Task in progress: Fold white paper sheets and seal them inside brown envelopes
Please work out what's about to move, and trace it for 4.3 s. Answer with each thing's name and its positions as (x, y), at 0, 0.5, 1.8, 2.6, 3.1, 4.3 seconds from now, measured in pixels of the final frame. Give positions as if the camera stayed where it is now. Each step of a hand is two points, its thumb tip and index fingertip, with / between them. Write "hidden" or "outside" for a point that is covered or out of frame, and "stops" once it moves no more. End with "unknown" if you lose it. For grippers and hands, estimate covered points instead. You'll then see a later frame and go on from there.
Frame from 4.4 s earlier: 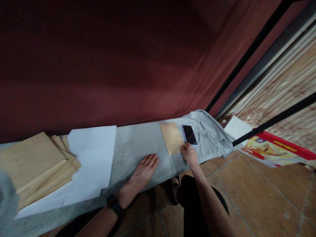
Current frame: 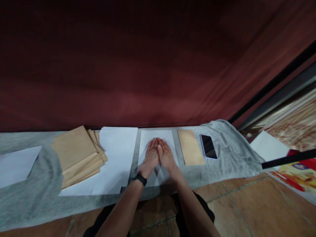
left hand: (160, 149)/(161, 141) (149, 143)/(146, 135) (150, 143)/(146, 135) (156, 166)/(151, 153) (160, 173)/(161, 159) (153, 170)/(147, 156)
right hand: (160, 146)/(158, 140) (160, 144)/(162, 137) (165, 139)/(169, 133) (163, 166)/(168, 154) (163, 168)/(163, 155) (166, 165)/(172, 153)

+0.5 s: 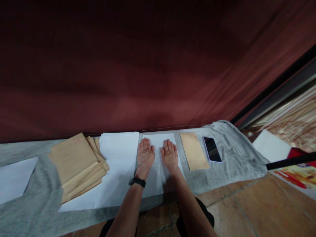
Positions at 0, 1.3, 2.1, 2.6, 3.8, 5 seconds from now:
left hand: (152, 148)/(147, 140) (152, 148)/(148, 140) (160, 172)/(154, 159) (164, 180)/(165, 165) (157, 177)/(150, 162) (158, 160)/(160, 150)
right hand: (162, 149)/(165, 142) (167, 144)/(171, 137) (167, 172)/(171, 159) (167, 175)/(167, 161) (171, 171)/(175, 158) (160, 155)/(159, 147)

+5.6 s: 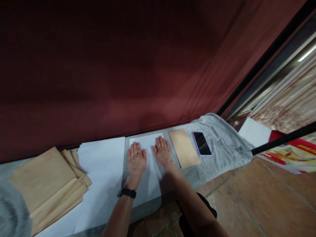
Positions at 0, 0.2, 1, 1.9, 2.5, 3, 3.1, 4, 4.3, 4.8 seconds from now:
white paper sheet: (149, 166) (149, 166) (149, 166) (149, 166) (149, 166) (149, 166) (149, 166) (154, 156) (150, 156) (151, 161)
left hand: (143, 152)/(137, 144) (141, 152)/(134, 145) (151, 171)/(143, 159) (160, 186)/(158, 171) (152, 195)/(151, 177) (141, 200)/(153, 182) (140, 197)/(149, 182) (139, 172)/(138, 168) (136, 170)/(136, 168) (133, 171)/(133, 167)
right hand: (153, 147)/(158, 139) (156, 147)/(161, 139) (159, 168)/(162, 155) (160, 177)/(158, 163) (167, 176)/(168, 162) (180, 172)/(168, 164) (181, 173)/(168, 165) (172, 162)/(169, 160) (170, 162)/(169, 154) (171, 163)/(171, 152)

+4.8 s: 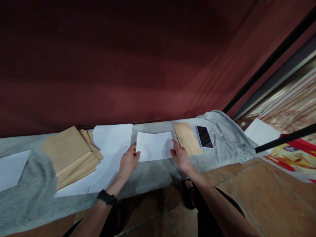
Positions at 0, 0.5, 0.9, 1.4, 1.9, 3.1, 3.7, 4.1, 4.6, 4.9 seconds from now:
left hand: (138, 153)/(138, 149) (138, 154)/(137, 146) (138, 155)/(140, 150) (157, 147)/(154, 139) (151, 147)/(145, 138) (153, 153)/(149, 143) (148, 154)/(142, 144) (155, 151)/(157, 141) (153, 146)/(151, 137) (152, 146)/(147, 138)
right hand: (172, 151)/(173, 141) (173, 151)/(170, 147) (161, 149)/(158, 142) (155, 148)/(153, 139) (160, 145)/(164, 136) (158, 149)/(161, 140) (164, 149)/(169, 139) (155, 147)/(156, 139) (156, 144)/(159, 136) (160, 144)/(164, 135)

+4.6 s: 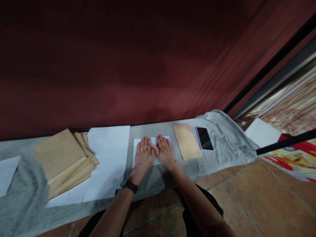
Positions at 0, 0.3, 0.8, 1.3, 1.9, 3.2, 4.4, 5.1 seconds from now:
left hand: (151, 149)/(150, 140) (150, 149)/(145, 140) (148, 154)/(140, 144) (160, 170)/(159, 157) (163, 164)/(158, 151) (140, 160)/(137, 148) (153, 162)/(154, 148) (149, 153)/(147, 143)
right hand: (155, 147)/(157, 138) (159, 147)/(163, 138) (163, 149)/(168, 139) (163, 156)/(164, 146) (167, 146)/(166, 148) (170, 149)/(171, 146) (153, 152)/(152, 145) (154, 150)/(156, 141)

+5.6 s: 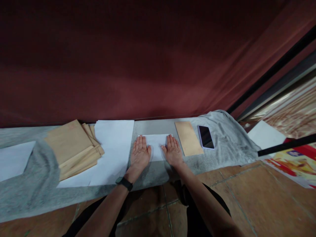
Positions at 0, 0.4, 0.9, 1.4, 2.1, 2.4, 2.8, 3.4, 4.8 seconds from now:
left hand: (149, 147)/(144, 138) (150, 152)/(146, 140) (153, 156)/(152, 145) (151, 155)/(146, 145) (153, 148)/(156, 138) (153, 147)/(155, 137) (153, 145)/(149, 137) (150, 148)/(144, 139) (152, 148)/(150, 139)
right hand: (162, 147)/(168, 137) (163, 148)/(167, 139) (157, 155)/(161, 144) (162, 154)/(167, 143) (155, 143)/(156, 137) (155, 142)/(156, 136) (159, 144)/(163, 136) (162, 146)/(168, 137) (162, 148)/(167, 138)

